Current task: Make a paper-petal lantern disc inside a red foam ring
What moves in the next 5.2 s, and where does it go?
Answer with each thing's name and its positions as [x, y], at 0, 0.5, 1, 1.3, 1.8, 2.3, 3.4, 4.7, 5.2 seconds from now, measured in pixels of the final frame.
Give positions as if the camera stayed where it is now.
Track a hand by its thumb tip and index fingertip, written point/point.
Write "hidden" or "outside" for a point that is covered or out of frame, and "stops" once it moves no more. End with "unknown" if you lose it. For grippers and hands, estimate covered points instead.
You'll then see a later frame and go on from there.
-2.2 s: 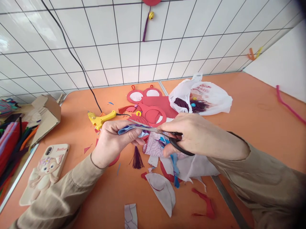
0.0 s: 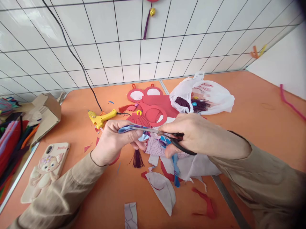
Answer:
purple and blue petal-patterned disc: [131, 128] [133, 129] [134, 131] [134, 130] [134, 130] [135, 134] [137, 135] [139, 137] [139, 139]
left hand: [148, 132]/[144, 137] [151, 137]/[144, 140] [153, 141]/[144, 143] [149, 138]/[144, 143] [150, 139]/[143, 145] [153, 145]/[149, 148] [154, 145]/[151, 145] [156, 147]/[152, 149] [155, 149]/[153, 154]
right hand: [158, 150]/[180, 140] [160, 148]/[181, 141] [156, 147]/[178, 141] [155, 147]/[180, 141] [155, 147]/[177, 141] [155, 150]/[171, 142] [158, 157]/[176, 144] [153, 159]/[170, 146] [155, 156]/[175, 146]

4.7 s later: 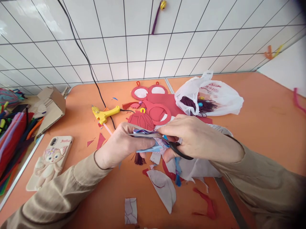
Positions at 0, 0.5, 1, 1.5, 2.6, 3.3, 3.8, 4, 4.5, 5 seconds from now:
black-handled scissors: [163, 136] [165, 137] [164, 137] [167, 136] [172, 119] [171, 119] [173, 115] [173, 116] [177, 113] [177, 111]
purple and blue petal-patterned disc: [144, 134] [145, 137] [144, 139] [144, 140] [145, 136] [147, 135] [146, 133] [145, 133] [143, 138] [140, 130]
left hand: [162, 145]/[157, 147] [160, 147]/[158, 152] [157, 149]/[154, 154] [155, 150]/[153, 154] [159, 144]/[157, 145] [157, 134]/[158, 131] [153, 131]/[155, 131] [153, 132]/[155, 131] [151, 136]/[159, 129] [148, 128]/[149, 123]
right hand: [157, 157]/[175, 145] [158, 154]/[180, 145] [160, 151]/[183, 143] [161, 152]/[183, 144] [162, 147]/[163, 132] [154, 141]/[159, 128] [159, 138]/[161, 126] [158, 138]/[158, 125] [154, 137]/[161, 122] [158, 131]/[159, 119]

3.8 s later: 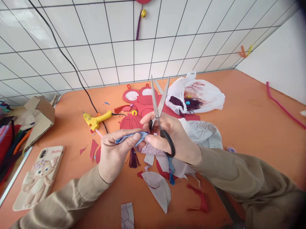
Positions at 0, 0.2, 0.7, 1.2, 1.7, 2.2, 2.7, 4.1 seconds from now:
black-handled scissors: [157, 117] [158, 118] [160, 115] [161, 113] [155, 118] [158, 123] [155, 124] [153, 125]
purple and blue petal-patterned disc: [134, 136] [133, 136] [130, 142] [127, 134] [132, 139] [135, 134] [134, 133] [135, 137]
left hand: [140, 134]/[142, 133] [141, 135]/[143, 134] [139, 139]/[144, 132] [135, 132]/[136, 126] [140, 138]/[146, 133] [144, 134]/[146, 131] [146, 132]/[143, 139] [144, 136]/[147, 135]
right hand: [147, 140]/[148, 128] [146, 140]/[145, 127] [140, 140]/[147, 125] [144, 134]/[145, 122] [141, 139]/[143, 127] [147, 134]/[146, 126] [144, 134]/[142, 125] [145, 138]/[141, 127]

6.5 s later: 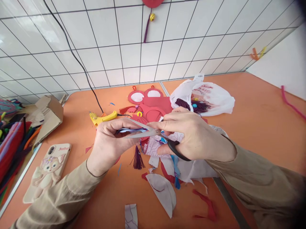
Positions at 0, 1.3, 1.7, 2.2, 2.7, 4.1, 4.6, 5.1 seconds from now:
black-handled scissors: [158, 132] [162, 117] [159, 176] [155, 185] [154, 184] hidden [165, 129] [163, 132]
purple and blue petal-patterned disc: [132, 131] [129, 125] [111, 110] [120, 122] [125, 124] [104, 148] [126, 133] [135, 134]
red foam disc with yellow loop and tassel: [138, 123] [138, 123] [138, 123] [138, 123] [139, 126] [154, 152] [140, 140] [142, 147]
left hand: [145, 136]/[142, 131] [140, 128]/[131, 127] [122, 111]/[115, 112] [129, 127]/[127, 124] [133, 128]/[131, 130] [126, 160]/[115, 162] [132, 139]/[130, 140] [148, 140]/[145, 138]
right hand: [153, 145]/[145, 127] [158, 135]/[158, 122] [178, 166]/[167, 171] [161, 168]/[161, 175] [161, 169]/[160, 175] [172, 133]/[175, 137] [167, 134]/[173, 135] [158, 143]/[177, 142]

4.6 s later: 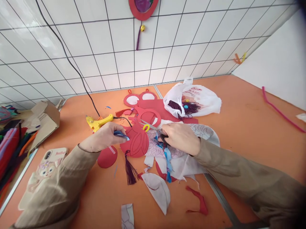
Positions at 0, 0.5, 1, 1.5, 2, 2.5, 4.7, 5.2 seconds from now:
black-handled scissors: [159, 130] [156, 132] [152, 151] [151, 153] [167, 127] [161, 125] hidden hidden
purple and blue petal-patterned disc: [121, 135] [129, 135] [136, 147] [132, 146] [123, 134] [126, 135] [133, 134] [135, 136]
red foam disc with yellow loop and tassel: [135, 141] [136, 147] [136, 147] [136, 147] [136, 147] [136, 147] [136, 121] [137, 131]
left hand: [128, 140]/[125, 142] [141, 140]/[138, 138] [151, 156]/[145, 155] [145, 154]/[142, 155] [130, 135]/[128, 136] [130, 138]/[130, 137] unknown
right hand: [161, 135]/[166, 135] [151, 143]/[168, 141] [155, 179]/[158, 159] [150, 161]/[159, 156] [173, 133]/[176, 133] [155, 137]/[157, 140] [136, 128]/[142, 129] [140, 129]/[137, 118]

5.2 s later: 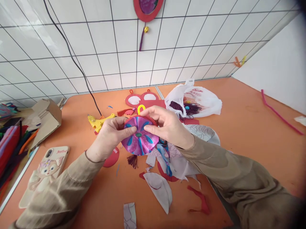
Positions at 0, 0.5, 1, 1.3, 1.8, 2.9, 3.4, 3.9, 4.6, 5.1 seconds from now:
purple and blue petal-patterned disc: [139, 135] [139, 134] [139, 136] [139, 135] [114, 115] [129, 133] [129, 133] [135, 130] [133, 127] [134, 129]
red foam disc with yellow loop and tassel: [140, 130] [140, 129] [140, 130] [140, 130] [114, 110] [131, 128] [131, 128] [135, 126] [132, 122] [133, 125]
red foam ring: [153, 118] [153, 118] [153, 118] [153, 118] [153, 118] [151, 109] [153, 97] [129, 132] [136, 127] hidden
left hand: [144, 130]/[137, 129] [142, 131]/[135, 133] [143, 128]/[135, 136] [140, 126]/[136, 133] [108, 110]/[109, 106] [132, 124]/[129, 128] [134, 124]/[131, 127] [138, 122]/[135, 123] [136, 121]/[131, 125] [136, 122]/[133, 126]
right hand: [143, 128]/[140, 117] [142, 126]/[140, 104] [141, 126]/[138, 119] [144, 121]/[143, 121] [153, 111]/[149, 107] [156, 101]/[153, 100] [161, 97]/[158, 94] [146, 121]/[140, 116] [149, 118]/[144, 116] unknown

